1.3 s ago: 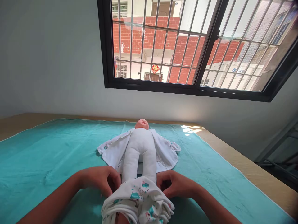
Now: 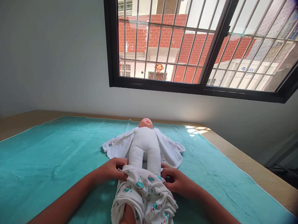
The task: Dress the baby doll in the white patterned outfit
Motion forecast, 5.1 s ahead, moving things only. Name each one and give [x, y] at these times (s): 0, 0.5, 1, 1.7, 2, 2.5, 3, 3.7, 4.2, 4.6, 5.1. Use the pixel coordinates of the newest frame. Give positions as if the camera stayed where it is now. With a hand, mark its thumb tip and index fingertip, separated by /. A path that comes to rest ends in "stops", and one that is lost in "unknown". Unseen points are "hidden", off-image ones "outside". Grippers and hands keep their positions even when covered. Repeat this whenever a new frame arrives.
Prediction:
white patterned baby pants: [144, 193] [144, 187] [148, 182] [147, 180] [146, 185] [149, 171] [149, 168] [149, 164] stops
left hand: [128, 180]/[127, 177] [130, 168]/[124, 167] [135, 162]/[130, 164] [132, 166]/[128, 165] [133, 158]/[128, 162] [136, 141]/[133, 144] [136, 141]/[139, 139] [138, 136]/[137, 138] [138, 142]/[137, 143] [140, 145]/[135, 143] [137, 147]/[134, 143]
right hand: [161, 185]/[166, 185] [164, 177]/[170, 175] [163, 171]/[167, 168] [165, 167]/[161, 162] [166, 171]/[164, 171] [163, 145]/[165, 147] [161, 145]/[156, 139] [158, 137]/[158, 140] [160, 148]/[160, 146] [159, 145]/[160, 145] [160, 146]/[160, 143]

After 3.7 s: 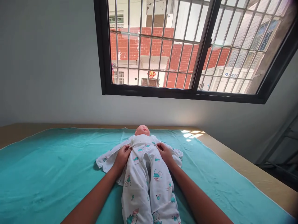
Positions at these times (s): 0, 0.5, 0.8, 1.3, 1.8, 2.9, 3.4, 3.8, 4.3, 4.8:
white patterned baby pants: [148, 177] [148, 177] [148, 177] [148, 177] [149, 179] [148, 175] [147, 167] stops
left hand: [134, 147]/[133, 149] [135, 153]/[133, 155] [136, 157]/[131, 155] [134, 159]/[130, 154] [133, 158]/[130, 154] [132, 146]/[132, 149] [131, 142]/[130, 146] [130, 143]/[129, 146] [132, 142]/[131, 147] [134, 140]/[135, 141]
right hand: [156, 146]/[155, 149] [158, 157]/[158, 155] [157, 155]/[158, 154] [157, 155]/[158, 152] unknown

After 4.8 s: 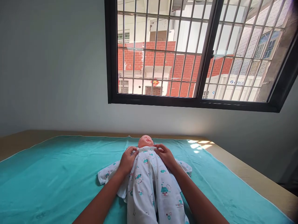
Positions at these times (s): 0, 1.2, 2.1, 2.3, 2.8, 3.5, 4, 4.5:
white patterned baby pants: [152, 183] [152, 182] [153, 180] [151, 182] [152, 188] [151, 194] stops
right hand: [154, 149]/[155, 150] [160, 167]/[158, 167] [163, 160]/[162, 162] [163, 161]/[161, 162] [165, 165]/[161, 162] outside outside outside

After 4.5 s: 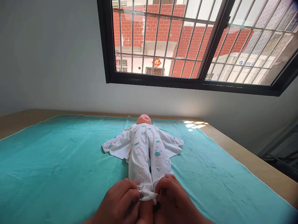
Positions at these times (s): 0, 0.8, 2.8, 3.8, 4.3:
left hand: [137, 198]/[140, 202] [140, 207]/[138, 203] [150, 215]/outside [172, 202]/[172, 207] [172, 201]/[177, 196]
right hand: [160, 191]/[158, 195] [153, 206]/[153, 209] [172, 211]/[173, 204] [181, 205]/[178, 199] [178, 205]/[180, 209]

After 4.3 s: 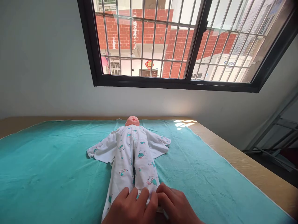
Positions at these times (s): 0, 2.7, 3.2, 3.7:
white patterned baby pants: [133, 159] [129, 161] [129, 164] [131, 165]
left hand: [148, 200]/[153, 194] [142, 199]/[143, 211] [141, 215]/[143, 216] outside

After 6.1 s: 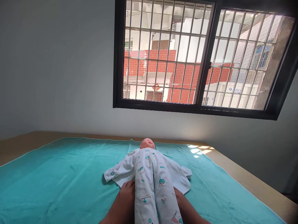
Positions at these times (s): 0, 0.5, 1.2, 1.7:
white patterned baby pants: [154, 184] [154, 190] stops
left hand: [141, 197]/[146, 185] [143, 210]/[147, 204] [115, 174]/[113, 172] [120, 172]/[118, 178]
right hand: [160, 199]/[154, 196] [163, 200]/[164, 205] [190, 174]/[185, 169] [179, 166]/[176, 159]

